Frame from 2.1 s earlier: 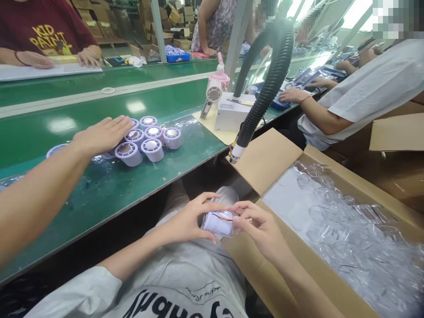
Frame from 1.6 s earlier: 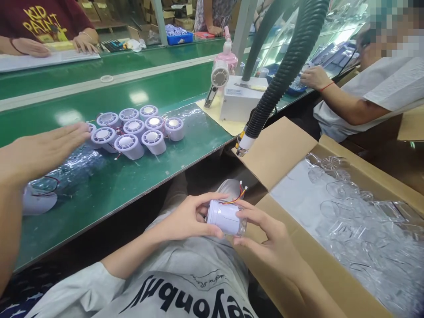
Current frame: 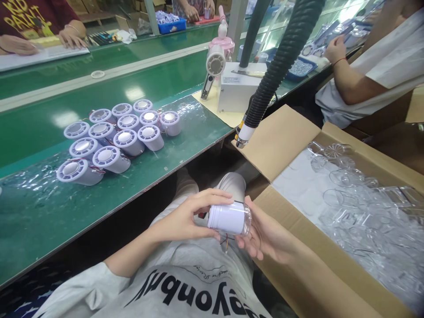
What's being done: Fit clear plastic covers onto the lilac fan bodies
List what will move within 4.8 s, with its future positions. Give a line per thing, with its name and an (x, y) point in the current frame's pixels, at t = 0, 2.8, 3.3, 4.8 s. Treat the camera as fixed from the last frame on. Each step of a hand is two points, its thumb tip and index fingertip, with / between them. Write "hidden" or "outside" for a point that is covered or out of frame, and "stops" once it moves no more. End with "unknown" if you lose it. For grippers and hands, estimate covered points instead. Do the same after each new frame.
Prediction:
lilac fan body: (227, 217) (168, 73) stops
lilac fan body: (171, 122) (203, 129) (221, 193) (230, 192)
clear plastic cover: (231, 218) (168, 76) stops
clear plastic cover: hidden (285, 183) (242, 189) (236, 195)
left hand: (223, 241)/(235, 203) (207, 127)/(203, 124) (231, 191)/(233, 193) (228, 212)/(235, 177)
right hand: (239, 197)/(222, 226) (299, 172)/(276, 175) (243, 199)/(232, 190) (242, 208)/(238, 188)

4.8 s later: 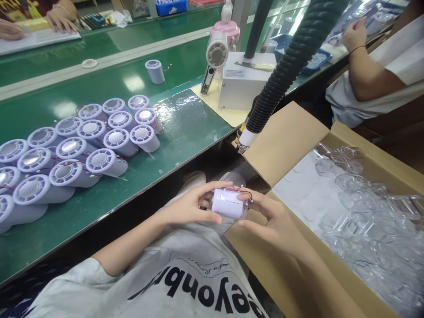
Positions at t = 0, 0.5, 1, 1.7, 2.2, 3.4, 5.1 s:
lilac fan body: (227, 203) (230, 207) (238, 165) (231, 185) (228, 185) (227, 198) (123, 61)
clear plastic cover: (234, 205) (235, 208) (241, 169) (240, 187) (244, 191) (232, 199) (125, 65)
left hand: (224, 225)/(233, 185) (225, 232)/(238, 189) (235, 171)/(236, 153) (225, 198)/(234, 177) (219, 195)/(236, 188) (223, 216)/(230, 182) (137, 79)/(127, 76)
right hand: (239, 219)/(236, 198) (244, 216)/(238, 197) (247, 172)/(244, 164) (251, 179)/(243, 169) (252, 180)/(240, 179) (246, 198)/(240, 185) unknown

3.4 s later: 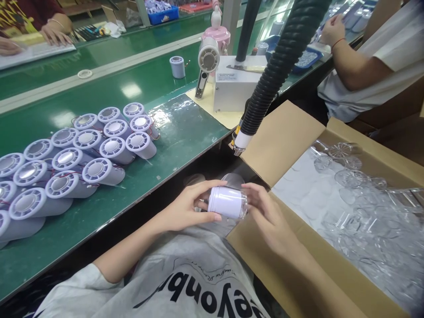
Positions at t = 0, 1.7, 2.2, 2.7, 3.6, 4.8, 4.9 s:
lilac fan body: (225, 202) (165, 69) stops
lilac fan body: (134, 111) (134, 111) (128, 113) (180, 167) (218, 203) (224, 199) (227, 184)
clear plastic cover: (231, 203) (166, 65) stops
clear plastic cover: hidden hidden hidden hidden (225, 204) (229, 201) (232, 186)
left hand: (223, 221)/(228, 185) (132, 87)/(122, 85) (140, 99)/(140, 102) (176, 136)/(187, 153) (219, 220)/(225, 186) (218, 216)/(225, 176) (223, 196)/(228, 166)

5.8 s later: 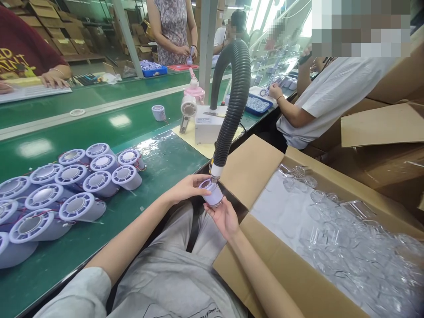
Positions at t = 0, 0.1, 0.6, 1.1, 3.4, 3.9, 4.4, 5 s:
lilac fan body: (211, 192) (210, 190) (204, 197) (204, 231) (131, 124) stops
lilac fan body: (131, 159) (131, 159) (131, 159) (131, 159) (127, 147) (177, 195) (190, 238) (197, 228)
clear plastic cover: (213, 195) (213, 194) (207, 200) (209, 232) (132, 126) stops
clear plastic cover: hidden hidden hidden hidden hidden (279, 212) (219, 232) (208, 233)
left hand: (213, 194)/(216, 182) (212, 193)/(215, 181) (198, 209)/(204, 184) (197, 259)/(209, 216) (132, 139)/(131, 141) (172, 176)/(180, 182) (198, 220)/(203, 227) (205, 246)/(208, 216)
right hand: (222, 196)/(214, 193) (222, 195)/(214, 192) (216, 201)/(213, 194) (222, 214)/(215, 233) unknown

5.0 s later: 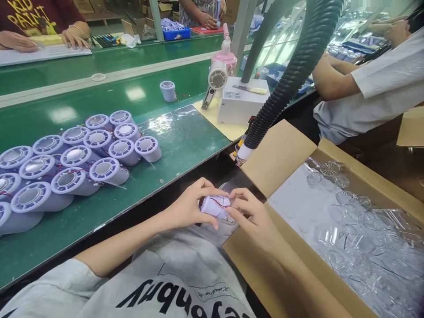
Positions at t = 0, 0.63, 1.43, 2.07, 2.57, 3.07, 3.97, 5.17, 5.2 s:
lilac fan body: (215, 207) (217, 209) (221, 210) (262, 235) (232, 218) (220, 209) (217, 207) (217, 217) (217, 217)
clear plastic cover: hidden hidden hidden hidden hidden hidden (225, 209) (222, 219) (222, 219)
left hand: (222, 225)/(227, 197) (217, 228)/(224, 191) (217, 230)/(225, 189) (241, 202)/(241, 202) (224, 195)/(224, 199) (224, 191)/(224, 200) (218, 224)/(228, 194) (213, 240)/(229, 198) (213, 240)/(228, 197)
right hand: (227, 207)/(231, 221) (226, 226)/(226, 207) (229, 226)/(230, 202) outside (387, 276)/(371, 257) unknown

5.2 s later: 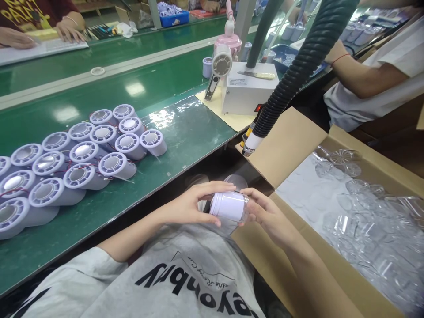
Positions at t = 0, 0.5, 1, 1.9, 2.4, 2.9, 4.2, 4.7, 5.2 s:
lilac fan body: (227, 207) (228, 207) (227, 203) hidden hidden (130, 86) stops
lilac fan body: (154, 141) (154, 141) (154, 141) (154, 141) (154, 141) (191, 158) (217, 200) (218, 205) (218, 206)
clear plastic cover: (233, 208) (234, 208) (231, 204) hidden hidden (131, 89) stops
clear plastic cover: hidden hidden hidden hidden hidden (252, 192) (225, 202) (223, 206) (223, 207)
left hand: (223, 229)/(237, 187) (222, 228)/(237, 192) (226, 214)/(230, 185) unknown
right hand: (244, 199)/(237, 198) (243, 186)/(230, 216) (236, 222)/(236, 197) (333, 209)/(330, 217) unknown

